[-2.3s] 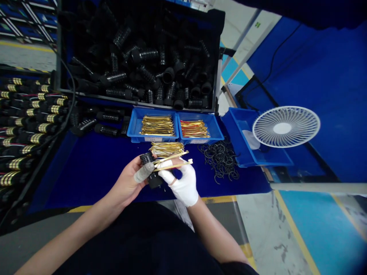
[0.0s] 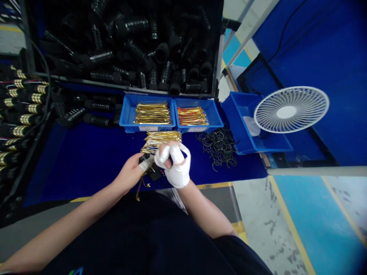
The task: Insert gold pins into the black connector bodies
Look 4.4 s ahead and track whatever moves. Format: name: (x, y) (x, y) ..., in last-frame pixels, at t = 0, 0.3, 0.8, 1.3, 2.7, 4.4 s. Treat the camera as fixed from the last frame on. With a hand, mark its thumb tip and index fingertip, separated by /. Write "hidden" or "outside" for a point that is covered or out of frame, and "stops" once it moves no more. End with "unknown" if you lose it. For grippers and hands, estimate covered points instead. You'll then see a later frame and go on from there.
black connector body: (151, 167) (149, 165) (147, 147) (151, 152) (141, 157) (162, 142)
bunch of gold pins: (143, 180) (143, 177) (172, 143) (170, 151) (158, 148) (158, 135)
left hand: (155, 161)/(156, 160) (152, 156)/(154, 157) (161, 166)/(146, 138) (162, 170)/(149, 144) (143, 146)/(137, 141) (156, 125)/(160, 127)
right hand: (169, 146)/(163, 161) (156, 165)/(157, 174) (165, 157)/(165, 150) (168, 151)/(167, 149) (158, 151)/(157, 149) (156, 156)/(157, 150)

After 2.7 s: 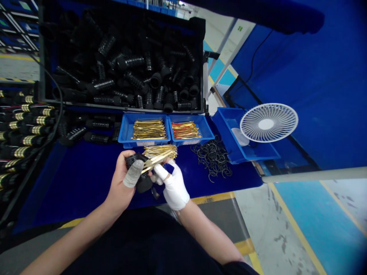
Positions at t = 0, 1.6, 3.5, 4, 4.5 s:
black connector body: (139, 171) (158, 156) (100, 190) (101, 184) (101, 178)
bunch of gold pins: (155, 162) (155, 150) hidden hidden hidden
left hand: (141, 161)/(136, 157) (153, 142)/(156, 143) (116, 184)/(110, 183) unknown
right hand: (154, 165)/(154, 163) (153, 170)/(153, 164) (194, 176)/(186, 166) unknown

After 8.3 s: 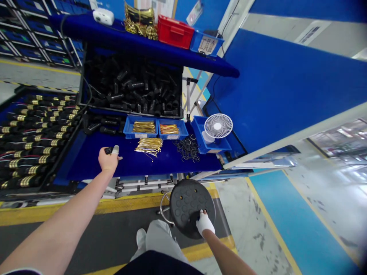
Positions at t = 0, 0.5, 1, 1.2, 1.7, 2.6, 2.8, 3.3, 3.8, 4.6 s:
black connector body: (109, 151) (112, 152) (112, 150) (116, 144) (126, 109) (131, 125) (133, 129) (143, 123) (145, 109) (143, 126)
bunch of gold pins: hidden hidden hidden (115, 141) (126, 111) (127, 127) (131, 130) (145, 121) (144, 110) (140, 127)
left hand: (119, 147)/(112, 149) (120, 146)/(113, 148) (118, 143)/(115, 145) (115, 136)/(119, 137) (135, 117)/(133, 107) (131, 111)/(143, 122) (137, 115)/(154, 131) (145, 119)/(149, 121) (152, 116)/(149, 109) (145, 117)/(153, 125)
right hand: (199, 221)/(200, 211) (182, 178)/(182, 177) (182, 141)/(181, 141) (185, 131)/(185, 131) (145, 117)/(143, 109) (126, 125)/(129, 120) (138, 126)/(139, 123) (191, 136)/(191, 136) (160, 123)/(157, 116) (137, 128)/(140, 123)

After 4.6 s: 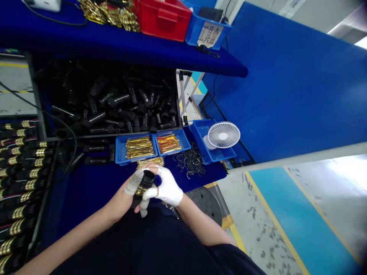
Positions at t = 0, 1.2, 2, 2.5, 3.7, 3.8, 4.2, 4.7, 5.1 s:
black connector body: (143, 186) (133, 165) (135, 171) (126, 186) (52, 195) stops
black connector body: (96, 160) (96, 160) (96, 160) (96, 160) (91, 161) (91, 163) (121, 185) (131, 184) (144, 183)
bunch of gold pins: (140, 190) (132, 168) (130, 175) hidden (52, 190) stops
left hand: (145, 174)/(155, 171) (147, 172)/(138, 152) (140, 176)/(141, 155) (128, 176)/(133, 164) (99, 166)/(94, 158) (97, 163)/(93, 160) (121, 173)/(126, 176) (136, 177)/(140, 175) (149, 193)/(151, 179)
right hand: (137, 197)/(139, 177) (154, 174)/(148, 171) (137, 180)/(137, 163) (123, 190)/(123, 177) unknown

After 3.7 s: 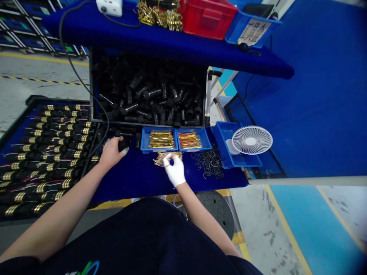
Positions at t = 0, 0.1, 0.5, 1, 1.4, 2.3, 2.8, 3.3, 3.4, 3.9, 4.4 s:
black connector body: (122, 144) (122, 145) (144, 168) (154, 169) (170, 170) (158, 174) (150, 174) (158, 185) (159, 191) (163, 181) (162, 189)
bunch of gold pins: hidden (166, 164) (163, 167) (171, 165) (168, 159) (162, 169) (166, 167) (175, 181) (181, 192) (173, 200) (143, 200)
left hand: (128, 149)/(125, 141) (128, 146)/(125, 142) (147, 158)/(150, 161) (160, 163)/(162, 162) (174, 177)/(174, 167) (156, 157)/(163, 158) (155, 160)/(158, 157) (160, 168)/(167, 174) (163, 172)/(168, 178) (162, 168)/(169, 165) (166, 178)/(166, 179)

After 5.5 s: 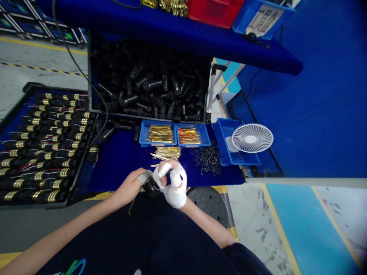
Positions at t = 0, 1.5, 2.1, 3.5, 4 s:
black connector body: (150, 185) (138, 140) (136, 142) hidden (135, 153)
bunch of gold pins: (136, 197) (145, 138) (149, 144) (144, 153) (151, 153)
left hand: (152, 175)/(150, 181) (132, 126)/(145, 131) (148, 144)/(143, 135) unknown
right hand: (170, 169)/(160, 179) (149, 141)/(151, 143) (148, 146)/(149, 150) (146, 152)/(149, 157) (147, 158)/(150, 162)

